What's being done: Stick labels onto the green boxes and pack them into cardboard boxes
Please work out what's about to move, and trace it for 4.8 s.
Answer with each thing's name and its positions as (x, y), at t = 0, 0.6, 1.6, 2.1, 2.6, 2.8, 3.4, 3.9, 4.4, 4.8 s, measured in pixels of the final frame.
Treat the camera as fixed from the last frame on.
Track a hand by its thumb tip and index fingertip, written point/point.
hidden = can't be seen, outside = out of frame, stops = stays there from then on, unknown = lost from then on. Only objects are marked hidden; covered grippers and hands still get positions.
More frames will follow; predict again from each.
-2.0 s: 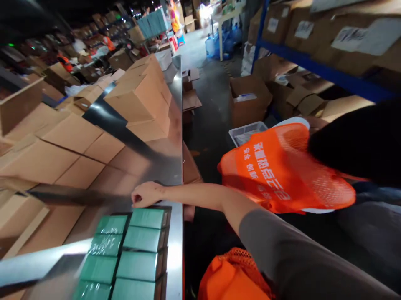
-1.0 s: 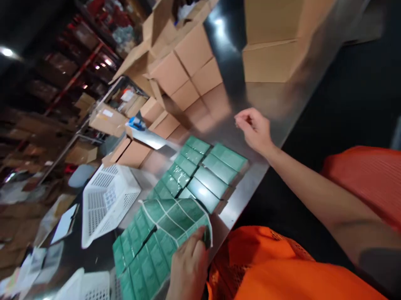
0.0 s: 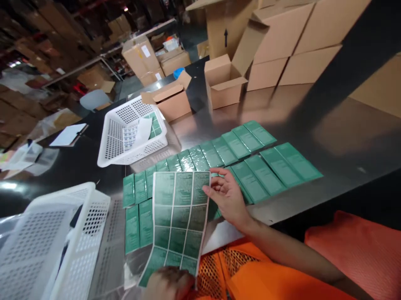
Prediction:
sheet of green labels: (178, 225) (175, 244) (173, 249) (165, 251) (158, 217) (151, 230) (160, 246) (164, 236) (167, 236) (165, 243)
green label: (200, 188) (208, 201) (201, 208) (195, 216) (190, 201) (176, 168) (180, 168) (183, 174) (185, 174) (184, 170)
green label: (183, 188) (185, 204) (178, 214) (168, 213) (160, 198) (154, 201) (172, 206) (176, 205) (178, 205) (175, 207)
green label: (164, 188) (165, 203) (156, 212) (152, 214) (147, 198) hidden hidden hidden hidden hidden
right hand: (203, 187)/(210, 172) (204, 199)/(208, 185) (202, 201)/(210, 211) (200, 205)/(196, 211) (189, 206)/(193, 206) (169, 158)/(172, 154) (169, 158)/(172, 159) (174, 161)/(176, 162) (175, 161)/(177, 162) (173, 163)/(175, 154)

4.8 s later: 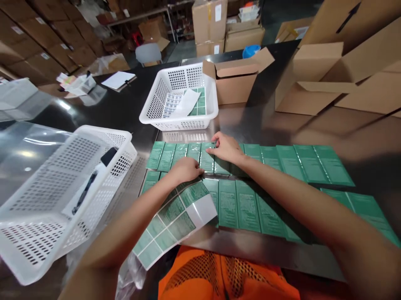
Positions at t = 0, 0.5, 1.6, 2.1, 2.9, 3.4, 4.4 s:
sheet of green labels: (174, 221) (177, 222) (198, 219) (194, 218) (201, 215) (200, 213) (198, 233)
green label: (193, 194) (185, 195) (201, 197) (236, 164) (220, 161) (219, 161) (224, 163)
left hand: (202, 170)/(196, 176) (171, 159)/(174, 167) (188, 152)/(185, 154) (205, 157)/(204, 163) (220, 168)/(214, 176) (219, 169)/(210, 174) (205, 183)/(203, 182)
right hand: (206, 150)/(211, 142) (197, 174)/(207, 160) (214, 195)/(206, 201) (242, 149)/(245, 151) (223, 150)/(223, 153) (222, 152)/(224, 144) (215, 194)/(216, 185)

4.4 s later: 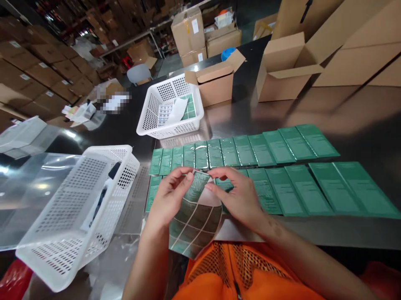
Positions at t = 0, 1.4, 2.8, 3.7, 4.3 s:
sheet of green labels: (196, 217) (183, 205) (212, 204) (202, 204) (198, 196)
green label: (198, 186) (243, 162) (229, 153) stops
green label: hidden hidden hidden (213, 211) (217, 204)
left hand: (193, 172)/(195, 173) (203, 156)/(200, 166) (227, 162)/(224, 168) (176, 139)/(176, 143) (176, 201)/(160, 171)
right hand: (209, 183)/(208, 175) (248, 149)/(251, 151) (230, 145)/(233, 138) (214, 209)/(223, 178) (219, 196)/(218, 177)

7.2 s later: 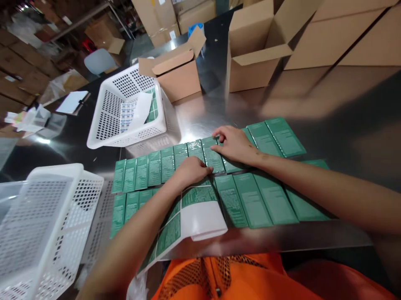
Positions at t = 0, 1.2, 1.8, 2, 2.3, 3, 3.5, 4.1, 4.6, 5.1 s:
sheet of green labels: (188, 221) (202, 233) (208, 243) (212, 234) (217, 229) (218, 223) (208, 232) (197, 249) (190, 249) (171, 277)
green label: (213, 157) (206, 152) stops
green label: (197, 196) (210, 235) (244, 158) (232, 156) (229, 155) (229, 155) (231, 156) (213, 159) stops
green label: hidden hidden hidden hidden hidden hidden hidden (203, 189) (199, 209) (267, 199)
left hand: (212, 170)/(204, 178) (168, 164)/(170, 187) (230, 172)/(226, 174) (232, 168)/(227, 178) (230, 167)/(229, 178) (227, 167)/(228, 177) (208, 160)/(207, 168) (191, 175)/(204, 170) (200, 200)/(198, 180) (199, 188)/(206, 192)
right hand: (212, 147)/(214, 137) (219, 274)/(208, 278) (247, 146)/(245, 143) (234, 144)/(232, 143) (229, 141)/(230, 143) (228, 144)/(228, 140) (222, 150)/(227, 133) (220, 203)/(215, 199) (204, 241)/(197, 241) (297, 205)/(300, 201)

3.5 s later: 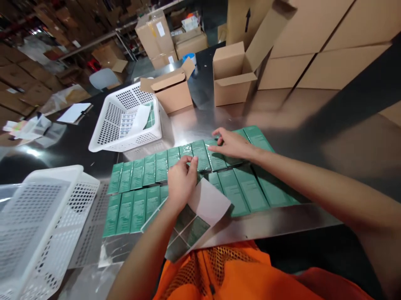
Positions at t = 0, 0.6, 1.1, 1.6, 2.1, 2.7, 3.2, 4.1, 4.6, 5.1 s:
sheet of green labels: (194, 218) (183, 224) (177, 226) (160, 252) (209, 290) (213, 286) (214, 288) (155, 270) (157, 267) (133, 252)
green label: (217, 157) (201, 159) (201, 159) (201, 159) (201, 159) (201, 159) (201, 159) hidden hidden hidden
green label: hidden (188, 189) (187, 208) (248, 197) (234, 195) (234, 197) (234, 196) (208, 201) stops
row of green boxes: (207, 194) (207, 194) (207, 194) (207, 194) (207, 194) (207, 194) (207, 194) (191, 200) (175, 204) (174, 201)
row of green boxes: (185, 156) (185, 156) (185, 156) (185, 156) (185, 156) (185, 156) (185, 156) (185, 156) (172, 162) (174, 160)
left hand: (195, 157)/(195, 165) (179, 163)/(191, 164) (186, 185)/(186, 173) (187, 179)/(193, 184) (231, 206)/(224, 217) (231, 208)/(227, 220) (230, 210)/(229, 221) (147, 204)/(148, 208) (158, 202)/(160, 206) (110, 210)/(115, 213)
right hand: (208, 151)/(213, 137) (202, 188)/(198, 184) (189, 219)/(183, 222) (255, 183)/(259, 181) (231, 180)/(233, 180) (230, 181)/(232, 183) (231, 182)/(234, 173) (284, 160)/(277, 142) (262, 162)/(260, 149) (250, 163)/(254, 153)

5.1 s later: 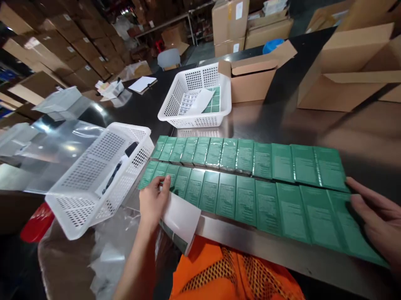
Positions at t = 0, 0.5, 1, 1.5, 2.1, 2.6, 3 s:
sheet of green labels: (179, 223) (226, 220) (218, 206) (209, 213) (212, 226) (208, 254) (243, 287)
green label: hidden hidden (230, 225) (232, 219) (236, 232) (311, 225) (298, 217)
row of green boxes: (218, 194) (230, 195) stops
left hand: (168, 177)/(168, 181) (215, 164)/(216, 174) (187, 145)/(189, 147) (193, 201)/(189, 181) (193, 191)/(186, 191) (234, 189)/(233, 204) (278, 228)/(269, 240)
right hand: (346, 195)/(349, 183) (328, 211)/(348, 187) (236, 226)/(252, 196) (240, 212)/(237, 201) (252, 235)/(248, 239) (327, 212)/(322, 211) (299, 199)/(297, 200)

